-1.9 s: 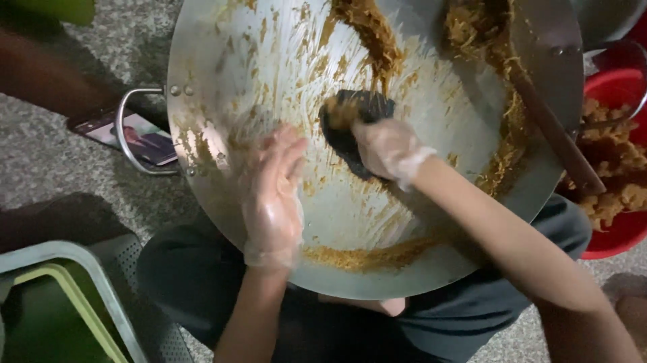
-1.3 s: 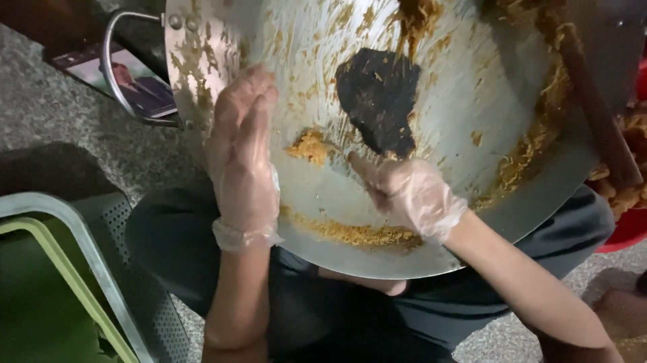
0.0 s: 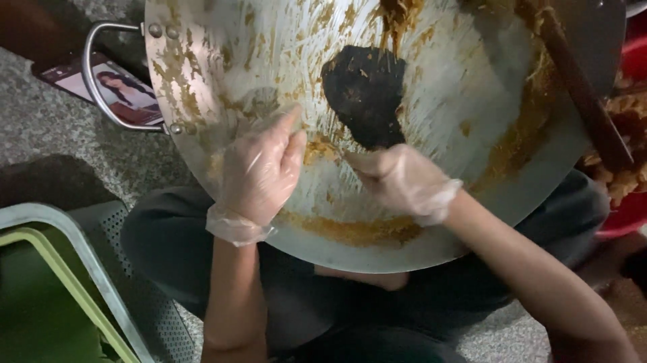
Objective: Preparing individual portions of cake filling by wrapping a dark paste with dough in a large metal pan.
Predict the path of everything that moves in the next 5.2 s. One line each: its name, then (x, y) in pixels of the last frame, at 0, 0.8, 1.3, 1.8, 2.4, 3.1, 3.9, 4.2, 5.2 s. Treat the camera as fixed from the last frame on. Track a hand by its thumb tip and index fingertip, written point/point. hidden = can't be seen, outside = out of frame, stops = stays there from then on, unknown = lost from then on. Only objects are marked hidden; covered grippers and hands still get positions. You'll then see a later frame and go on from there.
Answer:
small metal spoon: (341, 153) (377, 213) (393, 144) (375, 169) (350, 174) (389, 127) (379, 136) (368, 138) (352, 170)
lump of golden-brown filling: (317, 150) (350, 207) (311, 136) (352, 147) (319, 156) (310, 184) (251, 157) (254, 179) (250, 190)
left hand: (300, 137)/(297, 111) (319, 148)/(327, 149) (319, 147)/(332, 109) (363, 169)/(359, 99) (336, 163)/(344, 129) (299, 142)/(314, 166) (282, 156)/(269, 134) (237, 141)/(257, 146) (198, 131)/(249, 193)
right hand: (359, 169)/(358, 178) (403, 219)/(382, 219) (423, 203)/(405, 170) (405, 210)/(377, 189) (390, 220)/(367, 198) (407, 176)/(403, 150) (397, 180)/(393, 158) (393, 184)/(379, 160) (382, 199)/(358, 182)

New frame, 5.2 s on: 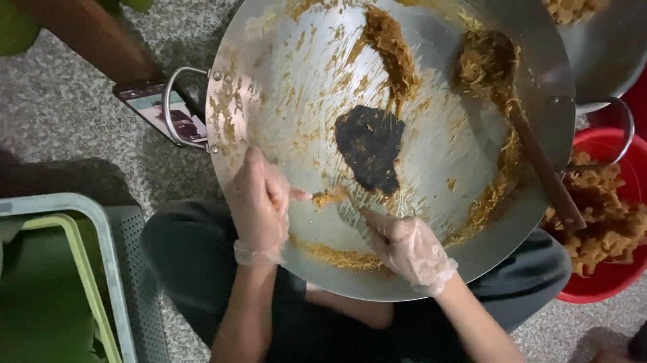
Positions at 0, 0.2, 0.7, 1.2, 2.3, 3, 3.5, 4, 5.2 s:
small metal spoon: (356, 206) (347, 208) (351, 212) (391, 165) (392, 136) (373, 213) (404, 219) (447, 227) (414, 230)
lump of golden-brown filling: (276, 202) (277, 165) (252, 189) (261, 180) (281, 162) (295, 156) outside hidden hidden
lump of golden-brown filling: hidden hidden hidden hidden (381, 124) (354, 207) (378, 198) (443, 201) hidden
left hand: (248, 149)/(274, 204) (251, 159)/(287, 134) (223, 146)/(263, 189) (239, 149)/(267, 169) (262, 154)/(278, 133) (285, 159)/(284, 131) outside (474, 204)/(490, 167) (393, 196)/(396, 181)
right hand: (378, 235)/(360, 217) (360, 231)/(349, 221) (373, 225)/(355, 229) (423, 181)/(416, 192) (404, 161)/(398, 157) (394, 218)/(367, 212) (403, 264)/(393, 260) (459, 254)/(434, 239) (432, 259)/(414, 245)

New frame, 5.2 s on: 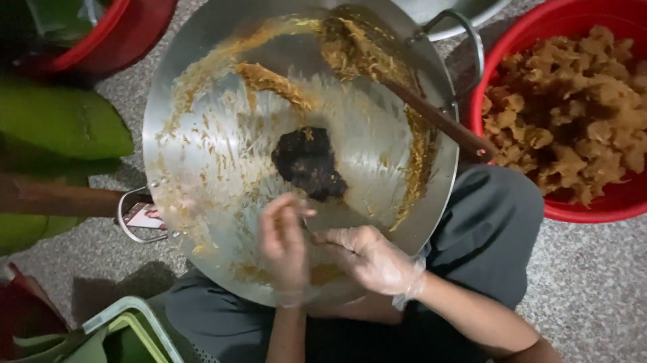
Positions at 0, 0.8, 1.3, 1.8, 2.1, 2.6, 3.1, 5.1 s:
small metal spoon: (311, 235) (308, 238) (328, 209) (323, 197) (326, 189) (318, 126) (320, 155) (290, 192)
lump of golden-brown filling: hidden (291, 223) (262, 213) hidden hidden hidden hidden hidden
lump of golden-brown filling: hidden hidden hidden hidden hidden hidden (306, 152) (277, 186)
left hand: (294, 212)/(292, 199) (270, 220)/(279, 183) (278, 208)/(280, 190) (485, 208)/(565, 114) (209, 215)/(222, 188) (178, 218)/(208, 197) (194, 216)/(212, 198) (201, 212)/(218, 193)
right hand: (340, 253)/(321, 246) (323, 256)/(309, 254) (344, 241)/(330, 229) (353, 237)/(351, 232) (342, 211)/(335, 192) (337, 148)/(343, 158) (326, 154)/(344, 174) (303, 195)/(299, 194)

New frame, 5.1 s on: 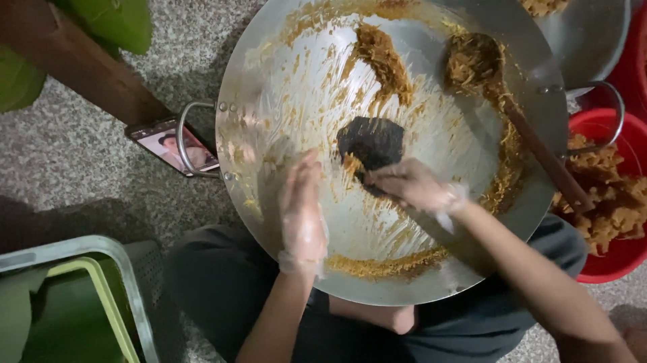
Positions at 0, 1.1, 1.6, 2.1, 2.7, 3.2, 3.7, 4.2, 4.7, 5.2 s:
small metal spoon: (364, 175) (383, 233) (410, 191) (433, 155) (394, 111) (389, 118) (395, 141) (394, 173) (395, 196) (394, 186)
lump of golden-brown filling: (351, 164) hidden outside hidden hidden hidden hidden hidden hidden hidden
lump of golden-brown filling: hidden hidden hidden hidden hidden (378, 115) (382, 134) (362, 159) (368, 170) (400, 173)
left hand: (314, 166)/(318, 150) (375, 226)/(396, 198) outside (428, 192)/(425, 161) (324, 154)/(329, 139) (323, 158)/(331, 147) (315, 156)/(327, 147) (346, 167)/(347, 140) (363, 177)/(364, 159) (307, 158)/(329, 208)
right hand: (385, 183)/(368, 180) (416, 252)/(395, 239) (515, 280)/(504, 254) (442, 175)/(437, 163) (416, 136)/(416, 154) (400, 142)/(399, 146) (402, 156)/(397, 158) (433, 182)/(406, 171) (423, 216)/(404, 194) (410, 217)/(401, 200)

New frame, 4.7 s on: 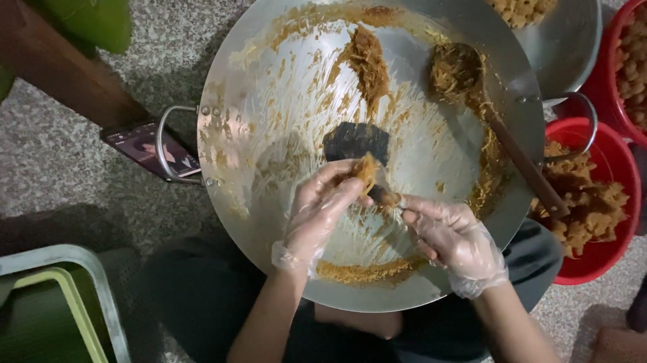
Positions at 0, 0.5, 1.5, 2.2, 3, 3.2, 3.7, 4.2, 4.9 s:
small metal spoon: (390, 200) (389, 189) hidden (391, 176) (365, 151) (380, 122) (357, 187) (369, 198) (391, 199)
lump of golden-brown filling: (365, 172) (398, 177) (480, 189) hidden hidden hidden hidden hidden hidden
lump of golden-brown filling: hidden hidden hidden hidden (354, 142) (368, 104) (333, 173) (334, 178) (311, 191)
left hand: (361, 180)/(361, 161) (306, 158)/(326, 210) (490, 203)/(508, 167) (328, 174)/(327, 138) (306, 147)/(311, 136) (309, 149)/(314, 138) (349, 175)/(353, 155) (337, 175)/(346, 148) (299, 145)/(321, 177)
right hand: (418, 220)/(399, 198) (403, 222)/(395, 204) (419, 217)/(416, 194) (396, 189)/(398, 198) (382, 163)/(373, 155) (388, 136)/(378, 120) (380, 197)/(359, 194) (390, 233)/(380, 203) (428, 229)/(398, 210)

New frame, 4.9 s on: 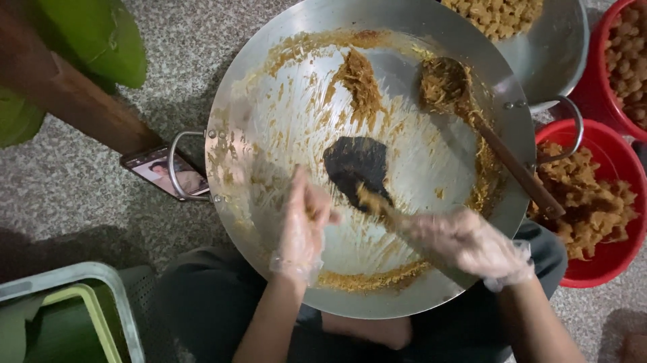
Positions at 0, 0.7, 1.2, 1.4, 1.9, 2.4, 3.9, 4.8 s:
small metal spoon: (389, 213) (367, 157) (368, 143) (370, 151) (421, 211) (416, 210) (377, 243) (368, 232)
lump of golden-brown filling: (310, 212) (298, 204) (301, 198) (316, 196) (358, 190) hidden hidden hidden
lump of golden-brown filling: hidden hidden (358, 130) (358, 142) (412, 194) (415, 187) (360, 221) (358, 218)
left hand: (296, 170)/(319, 197) (282, 179)/(303, 181) (290, 176)/(301, 171) (305, 179)/(306, 168) (378, 209)/(373, 176) outside (377, 219)/(379, 202) (349, 213)/(359, 196)
right hand: (427, 240)/(397, 223) (378, 175)/(376, 171) (379, 152)/(363, 142) (374, 149)/(383, 178) (435, 232)/(419, 219) (441, 246)/(429, 228) (399, 266)/(380, 258) (395, 269)/(377, 241)

